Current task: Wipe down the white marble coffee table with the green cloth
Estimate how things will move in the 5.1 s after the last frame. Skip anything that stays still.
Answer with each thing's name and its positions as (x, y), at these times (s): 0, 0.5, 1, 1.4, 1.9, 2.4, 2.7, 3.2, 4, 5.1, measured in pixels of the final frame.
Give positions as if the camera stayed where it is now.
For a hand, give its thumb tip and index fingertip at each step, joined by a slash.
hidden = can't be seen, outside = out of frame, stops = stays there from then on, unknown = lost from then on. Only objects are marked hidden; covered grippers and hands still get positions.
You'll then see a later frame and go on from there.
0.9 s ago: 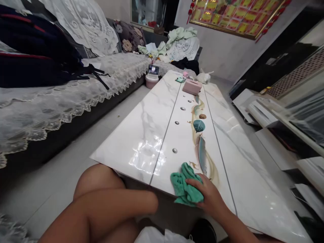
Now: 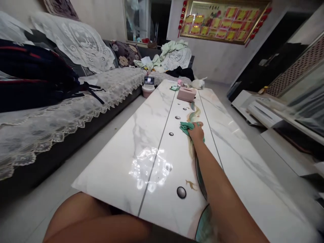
green cloth: (188, 128) (219, 197) (235, 231) (210, 150) (228, 153) outside (241, 200) (240, 155) (266, 201) outside
right hand: (190, 130)/(192, 125) (226, 206)/(221, 191) (241, 242)/(230, 226) (212, 152)/(214, 145) (229, 155)/(231, 149) outside/(253, 242) (245, 206)/(238, 193) (239, 157)/(243, 151) (271, 205)/(269, 192) outside

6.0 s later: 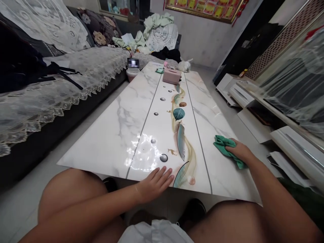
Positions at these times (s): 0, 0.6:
green cloth: (227, 148) (216, 193)
right hand: (225, 146)/(225, 141) (220, 197)/(211, 183)

